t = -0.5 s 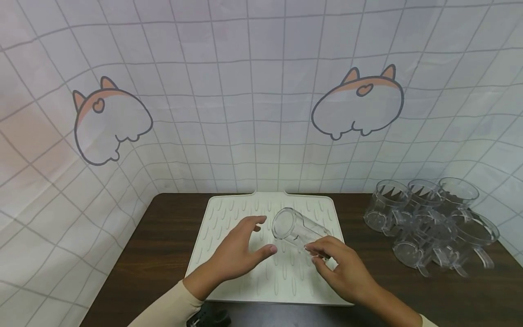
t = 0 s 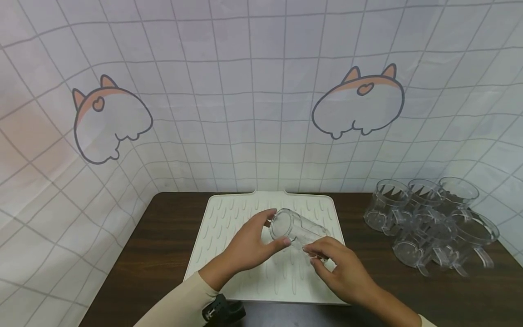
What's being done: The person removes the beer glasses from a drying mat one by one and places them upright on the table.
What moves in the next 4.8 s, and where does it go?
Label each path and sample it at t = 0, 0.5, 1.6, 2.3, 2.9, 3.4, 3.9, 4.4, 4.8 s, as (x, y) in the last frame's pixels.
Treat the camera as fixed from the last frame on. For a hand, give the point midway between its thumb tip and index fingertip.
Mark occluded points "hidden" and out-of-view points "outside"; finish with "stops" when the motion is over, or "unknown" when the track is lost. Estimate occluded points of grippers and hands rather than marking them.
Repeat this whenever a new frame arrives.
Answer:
left hand: (281, 221) (283, 220) (274, 226) (277, 234) (282, 239) stops
right hand: (305, 251) (304, 253) (315, 237) (314, 242) (304, 248) (299, 252) (292, 257) (296, 259) (312, 259)

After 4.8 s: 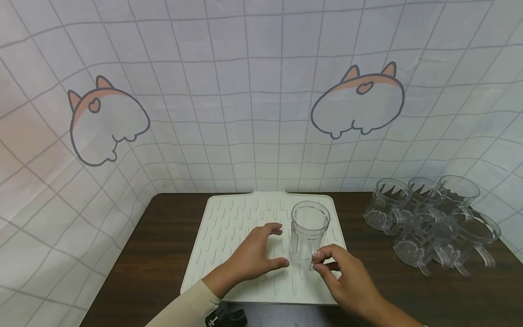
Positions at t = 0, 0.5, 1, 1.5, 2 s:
clear beer glass with handle: (308, 234) (335, 235) (362, 235) (377, 237) (384, 238)
left hand: (283, 239) (272, 241) (264, 240) stops
right hand: (312, 260) (342, 262) (369, 262) (383, 263) (387, 263)

